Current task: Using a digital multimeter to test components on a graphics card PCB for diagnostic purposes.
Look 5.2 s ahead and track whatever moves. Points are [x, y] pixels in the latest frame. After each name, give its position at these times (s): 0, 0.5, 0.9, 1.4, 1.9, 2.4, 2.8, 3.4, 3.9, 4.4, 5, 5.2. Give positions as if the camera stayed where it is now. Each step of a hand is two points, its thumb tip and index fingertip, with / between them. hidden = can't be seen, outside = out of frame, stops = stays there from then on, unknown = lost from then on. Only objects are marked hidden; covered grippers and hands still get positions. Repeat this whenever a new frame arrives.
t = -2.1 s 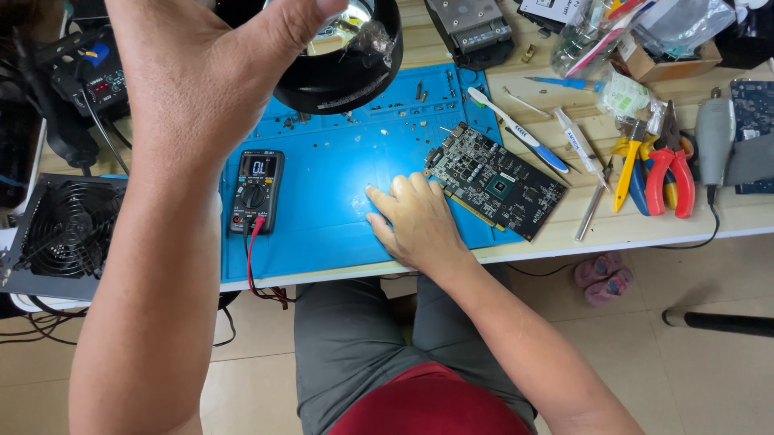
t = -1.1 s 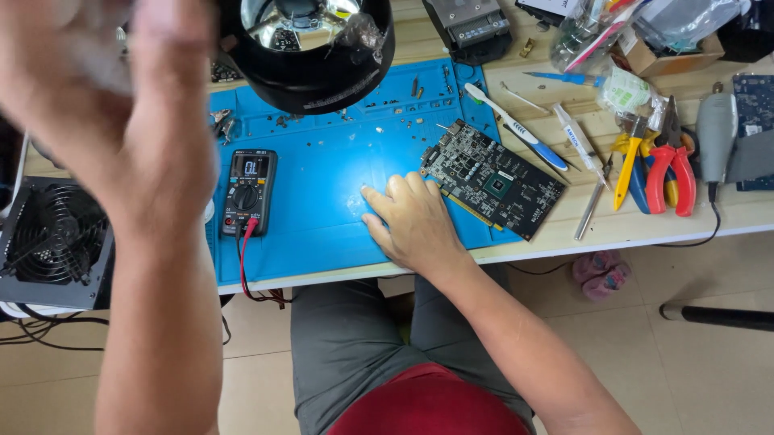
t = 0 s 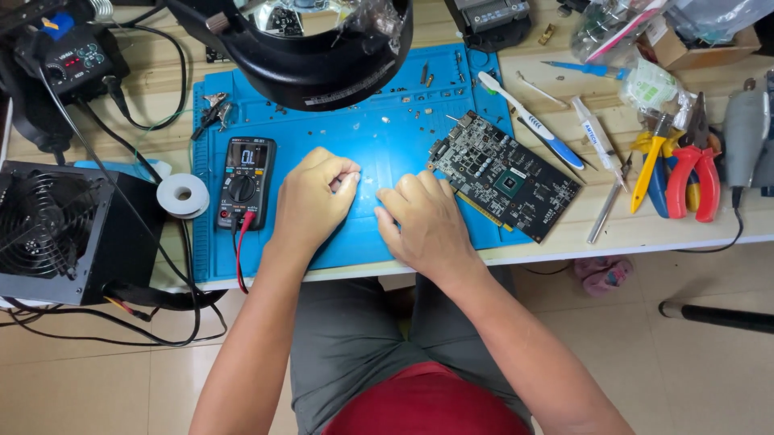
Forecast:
left hand: [353, 177]/[356, 174] [356, 178]/[356, 182] [356, 175]/[357, 182] [361, 177]/[361, 179] [358, 179]/[358, 182] [364, 181]/[360, 182] [365, 180]/[361, 173] [362, 178]/[360, 179] [360, 174]/[348, 191] [349, 174]/[336, 197] stops

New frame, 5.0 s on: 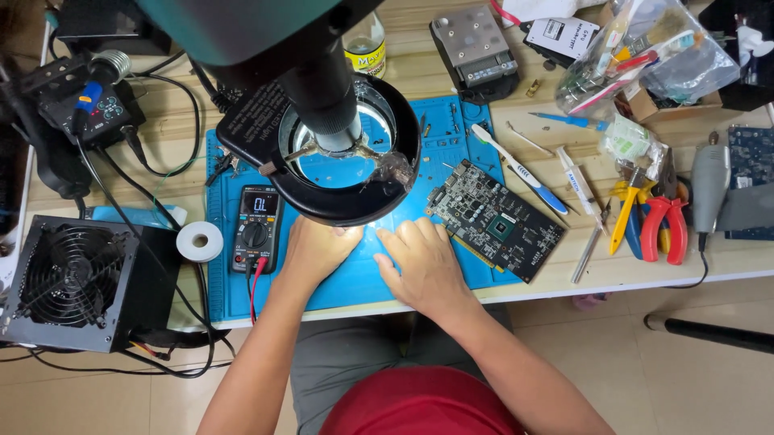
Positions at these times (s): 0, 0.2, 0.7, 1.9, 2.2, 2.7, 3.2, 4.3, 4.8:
red multimeter probe with lead: hidden hidden hidden hidden [339, 370] [456, 374] [488, 354] [421, 331] [396, 271]
black multimeter probe with lead: hidden hidden hidden hidden [348, 368] [474, 379] [506, 355] [416, 339] [329, 268]
left hand: [353, 219]/[338, 242] [353, 219]/[338, 242] [355, 218]/[342, 241] [307, 329]/[314, 325] [288, 353]/[305, 358] [207, 403]/[199, 391] [204, 403]/[207, 401] [393, 320]/[392, 290] [347, 254]/[354, 239]
right hand: [378, 254]/[379, 233] [379, 255]/[379, 232] [378, 255]/[379, 233] [345, 358]/[335, 328] [329, 381]/[336, 376] [466, 368]/[460, 364] [517, 367]/[505, 351] [443, 385]/[452, 373] [396, 281]/[392, 271]

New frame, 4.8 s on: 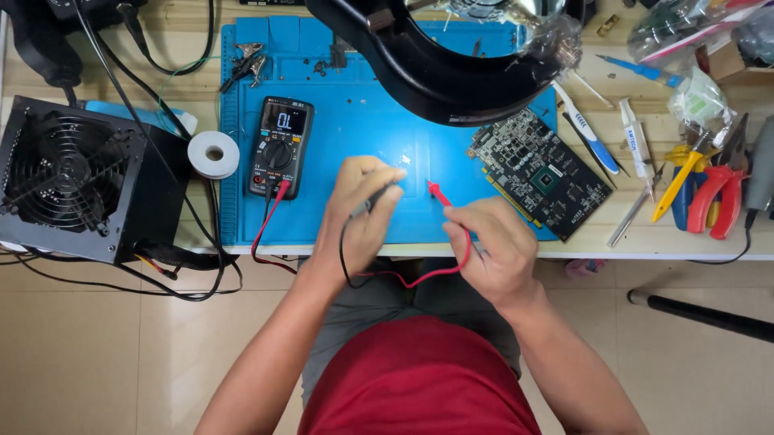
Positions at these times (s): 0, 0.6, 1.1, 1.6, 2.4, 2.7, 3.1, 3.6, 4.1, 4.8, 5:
red multimeter probe with lead: [450, 210] [441, 145] [451, 146] [451, 145] [426, 148] [426, 150] [426, 150] [436, 141] [437, 141] [434, 146] [433, 147]
black multimeter probe with lead: [373, 199] [376, 175] [379, 175] [380, 177] [384, 191] stops
left hand: [395, 186]/[403, 170] [397, 164]/[394, 154] [399, 164]/[396, 157] [400, 167]/[399, 159] [404, 174]/[406, 168] stops
right hand: [449, 220]/[444, 209] [430, 148]/[425, 141] [437, 148]/[430, 162] [434, 148]/[430, 164] [429, 136]/[425, 156] [430, 136]/[426, 157] [430, 141]/[429, 159] [433, 141]/[427, 151] [434, 144]/[429, 153] [431, 142]/[428, 162] [431, 144]/[427, 164]

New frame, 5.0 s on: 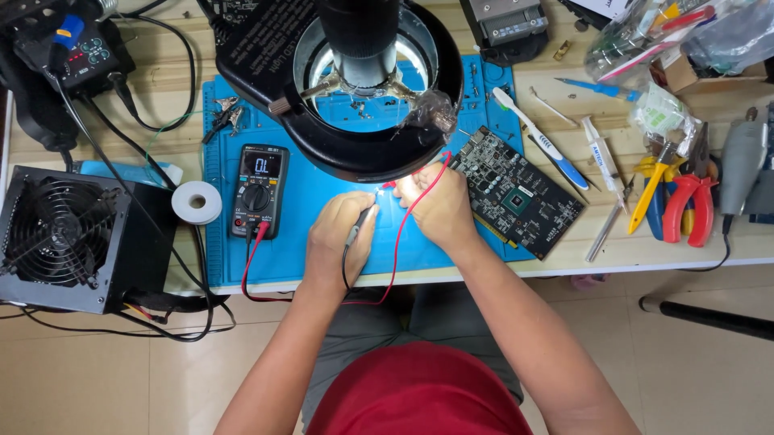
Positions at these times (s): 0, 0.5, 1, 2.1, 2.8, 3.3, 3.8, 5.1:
red multimeter probe with lead: [404, 179] [400, 181] [401, 182] [395, 184] [395, 184] [442, 162] stops

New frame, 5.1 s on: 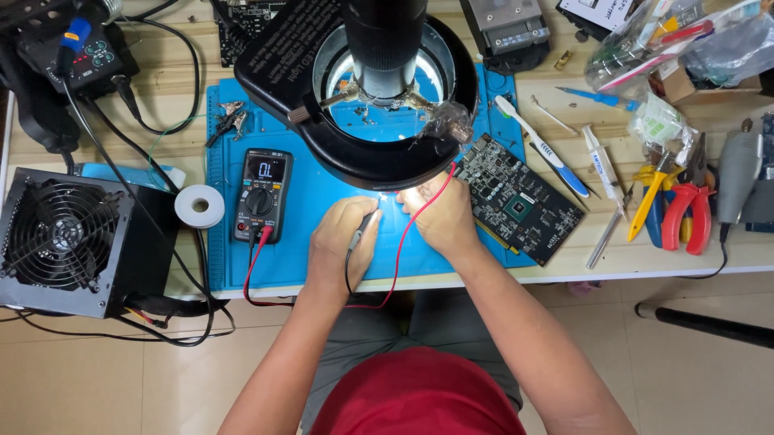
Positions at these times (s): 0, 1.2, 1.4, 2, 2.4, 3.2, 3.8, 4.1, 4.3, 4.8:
red multimeter probe with lead: [450, 168] [452, 169] [451, 169] [453, 168] [452, 169] [452, 169] [454, 169] [454, 169] [453, 170] [426, 184]
right hand: [402, 183]/[405, 197] [403, 185]/[404, 199] [403, 185]/[404, 199] [403, 185]/[404, 197] [404, 186]/[403, 198] [402, 185]/[403, 199] [402, 185]/[404, 198] [401, 185]/[403, 198] [401, 185]/[404, 199] [412, 183]/[407, 177]

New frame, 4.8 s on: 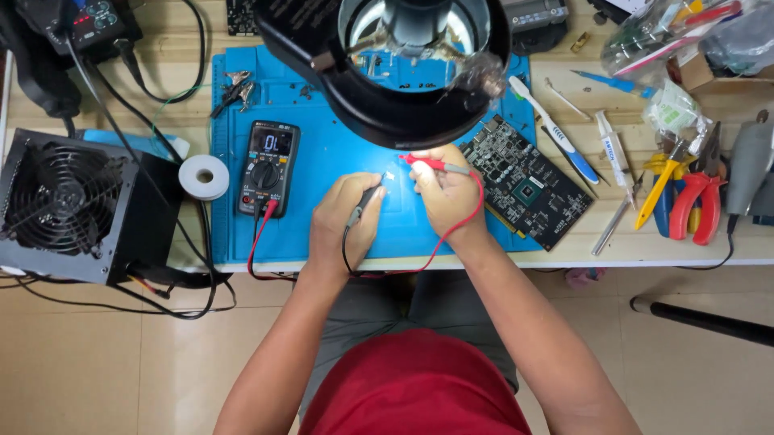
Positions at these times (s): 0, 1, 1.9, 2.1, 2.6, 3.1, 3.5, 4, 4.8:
black graphics card: [524, 184] [524, 184] [524, 184] [524, 184] [524, 184] [524, 184] [527, 180] [522, 191] [435, 195]
red multimeter probe with lead: [435, 163] [317, 320] [280, 327] [286, 336] hidden hidden hidden hidden hidden
black multimeter probe with lead: [360, 207] [306, 335] [266, 327] [275, 338] hidden hidden hidden hidden hidden
left hand: [383, 190]/[380, 180] [324, 333]/[327, 319] [273, 314]/[268, 309] [281, 320]/[273, 318] [280, 347]/[278, 332] [279, 356]/[286, 335] [286, 336]/[291, 315] [296, 292]/[285, 275] [341, 304]/[349, 297]
right hand: [421, 162]/[416, 156] [396, 183]/[394, 176] [490, 145]/[497, 159] [540, 118]/[535, 122] [548, 114]/[549, 122] [558, 125]/[560, 135] [522, 256]/[563, 184] [530, 256]/[567, 190] [461, 238]/[482, 201]

